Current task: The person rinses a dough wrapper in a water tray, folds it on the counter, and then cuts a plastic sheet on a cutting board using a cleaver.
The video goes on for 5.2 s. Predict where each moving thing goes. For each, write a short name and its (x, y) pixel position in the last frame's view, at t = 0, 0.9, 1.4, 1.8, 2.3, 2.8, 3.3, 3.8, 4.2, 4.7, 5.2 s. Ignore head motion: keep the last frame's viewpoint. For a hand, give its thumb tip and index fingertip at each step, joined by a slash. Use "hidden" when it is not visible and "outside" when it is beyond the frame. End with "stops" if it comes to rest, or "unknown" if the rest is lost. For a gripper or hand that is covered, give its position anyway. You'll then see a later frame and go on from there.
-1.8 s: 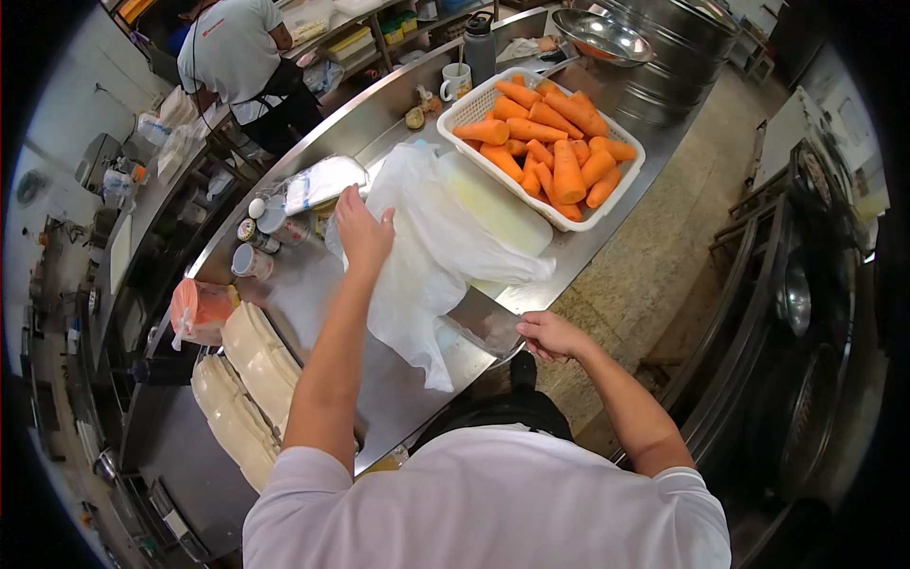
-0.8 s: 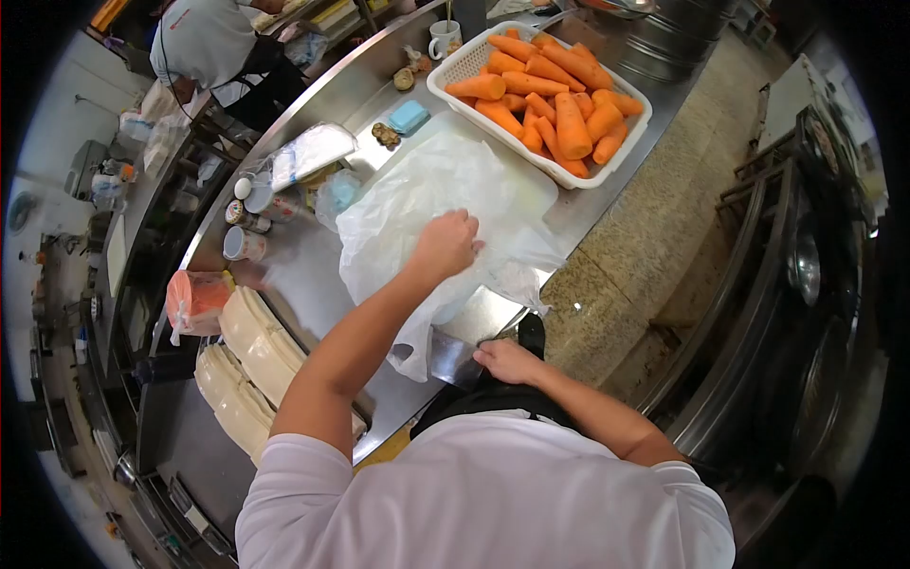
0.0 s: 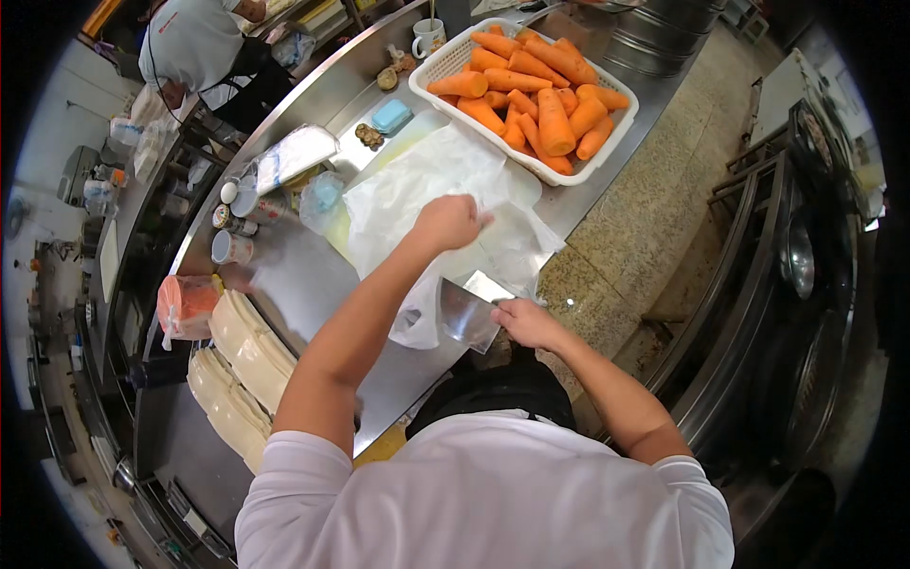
white plastic bag: (441, 220) (459, 196) (456, 200) (458, 196) (451, 196) (449, 193) (445, 196) (428, 178) (398, 253) (450, 315) (432, 197)
steel cleaver: (469, 316) (486, 283) (479, 305) (462, 323) (476, 342) (448, 343) (524, 337) (584, 287) (553, 270) (565, 279) (551, 269)
left hand: (485, 226)/(466, 219) (454, 160)/(457, 157) (467, 249)/(462, 229) (468, 247)/(460, 230) (452, 233)/(457, 232) (455, 228)/(455, 228) (454, 201)/(447, 206) (294, 174)/(305, 157) (310, 328)/(311, 323) (497, 221)/(498, 183) (333, 143)/(327, 121)
right hand: (494, 315)/(502, 322) (508, 281)/(514, 290) (503, 307)/(512, 324) (481, 324)/(491, 342) (510, 350)/(520, 360) (475, 346)/(487, 354) (569, 354)/(578, 360) (619, 328)/(622, 344) (594, 305)/(597, 322) (602, 316)/(604, 327) (603, 348)/(594, 316)

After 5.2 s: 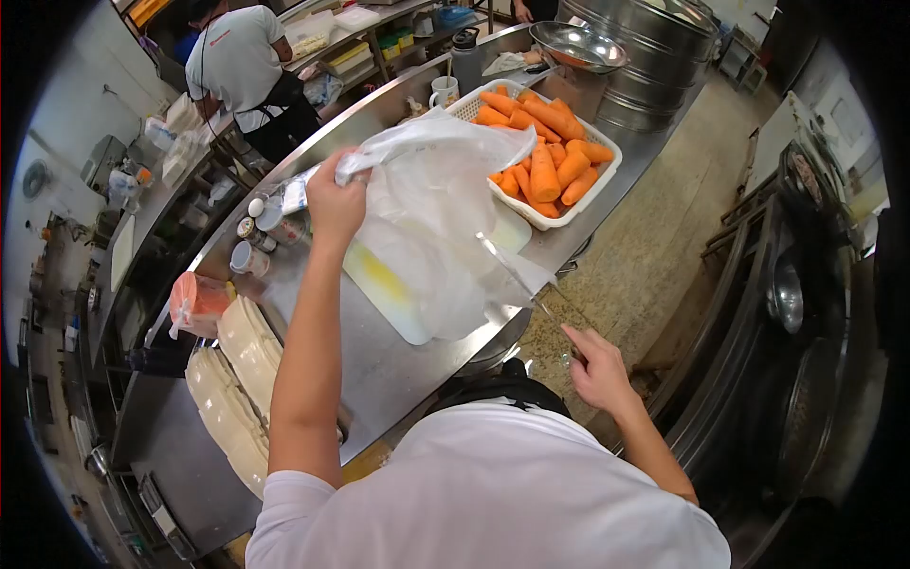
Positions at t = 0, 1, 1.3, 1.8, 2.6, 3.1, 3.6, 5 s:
white plastic bag: (434, 220) (415, 293) (418, 298) (411, 289) (385, 281) (380, 284) (370, 290) (375, 290)
steel cleaver: (529, 289) (484, 294) (485, 302) (498, 294) (485, 268) (503, 282) (486, 311) (458, 249)
left hand: (362, 169)/(359, 152) (337, 336)/(317, 309) (371, 357)/(358, 357) (455, 327)/(450, 316) (454, 305)/(420, 272) (427, 327)/(411, 284) (426, 297)/(424, 293) (444, 303)/(389, 278)
right hand: (575, 360)/(566, 330) (516, 317)/(522, 307) (503, 331)/(513, 325) (519, 314)/(526, 306) (495, 306)/(500, 300) (543, 332)/(548, 325) (539, 353)/(541, 344) (509, 267)/(511, 260)

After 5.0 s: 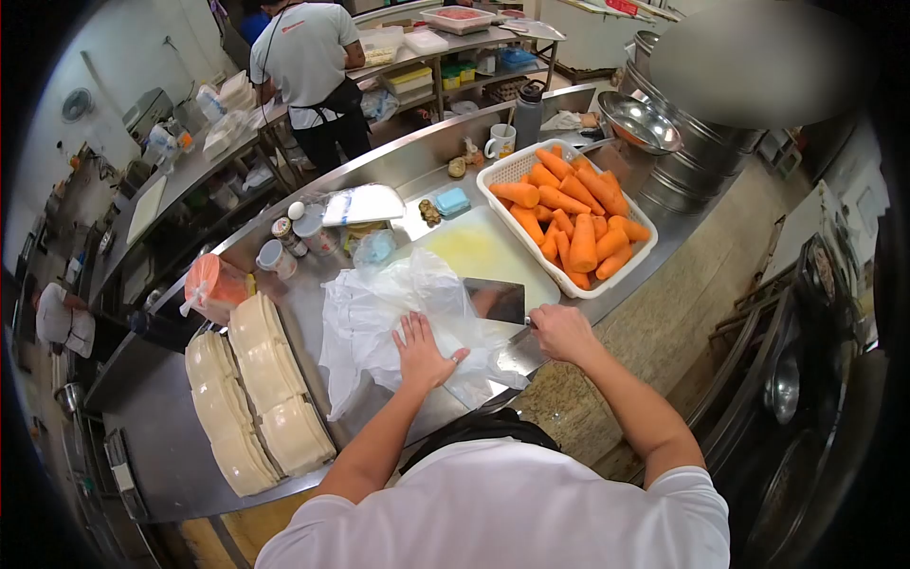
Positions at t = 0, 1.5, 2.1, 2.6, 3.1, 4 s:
white plastic bag: (402, 324) (412, 330) (387, 375) (356, 440) outside outside
steel cleaver: (491, 302) (496, 280) (496, 280) (496, 280) (496, 280) hidden
left hand: (466, 351)/(418, 316) (344, 282)/(349, 281) (177, 307)/(197, 316) (172, 490)/(180, 481) outside outside
right hand: (537, 331)/(541, 324) (461, 315)/(477, 305) (515, 319)/(516, 318) (433, 315)/(447, 323) (282, 517)/(301, 519) outside

